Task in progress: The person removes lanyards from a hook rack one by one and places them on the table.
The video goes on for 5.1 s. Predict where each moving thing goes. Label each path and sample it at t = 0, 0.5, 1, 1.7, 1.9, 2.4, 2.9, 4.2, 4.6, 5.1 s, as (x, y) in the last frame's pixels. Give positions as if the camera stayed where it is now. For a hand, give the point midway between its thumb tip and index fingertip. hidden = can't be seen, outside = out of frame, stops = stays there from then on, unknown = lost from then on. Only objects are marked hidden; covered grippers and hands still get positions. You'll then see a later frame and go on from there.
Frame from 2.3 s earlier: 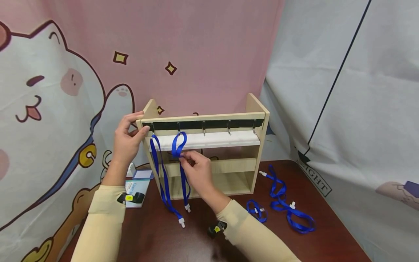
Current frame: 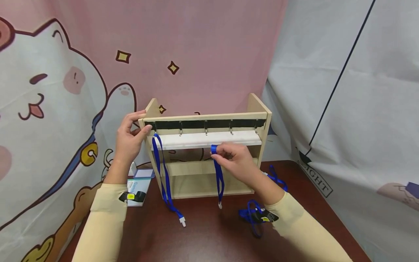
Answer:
blue lanyard with white clip: (219, 175) (231, 180) (240, 184) (237, 194) (229, 197) (224, 210) (221, 213) (217, 213) (221, 209) (221, 209)
right hand: (218, 158) (229, 168) (237, 173) (233, 188) (232, 194) (232, 208) (231, 216) (230, 218) (232, 209) (220, 199)

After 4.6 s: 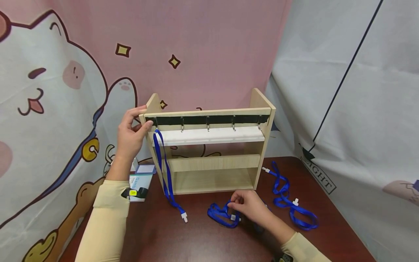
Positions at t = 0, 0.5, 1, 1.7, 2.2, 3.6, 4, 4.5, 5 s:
blue lanyard with white clip: (166, 174) (166, 174) (166, 174) (166, 174) (162, 174) (159, 167) (157, 161) (156, 164) (163, 173)
right hand: (234, 206) (222, 196) (198, 179) (170, 165) (162, 163) (160, 158) (158, 153) (156, 150) (162, 154)

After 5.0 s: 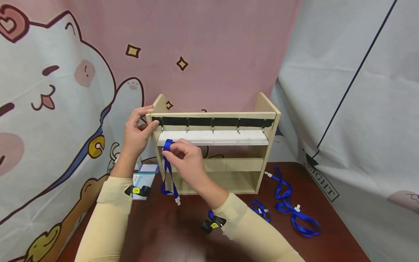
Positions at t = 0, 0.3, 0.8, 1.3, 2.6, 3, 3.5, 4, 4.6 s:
blue lanyard with white clip: (168, 172) (175, 176) (187, 182) (192, 196) (189, 221) stops
right hand: (167, 153) (174, 158) (188, 167) (192, 179) (189, 213) (191, 215) (193, 215) (195, 212) (195, 201)

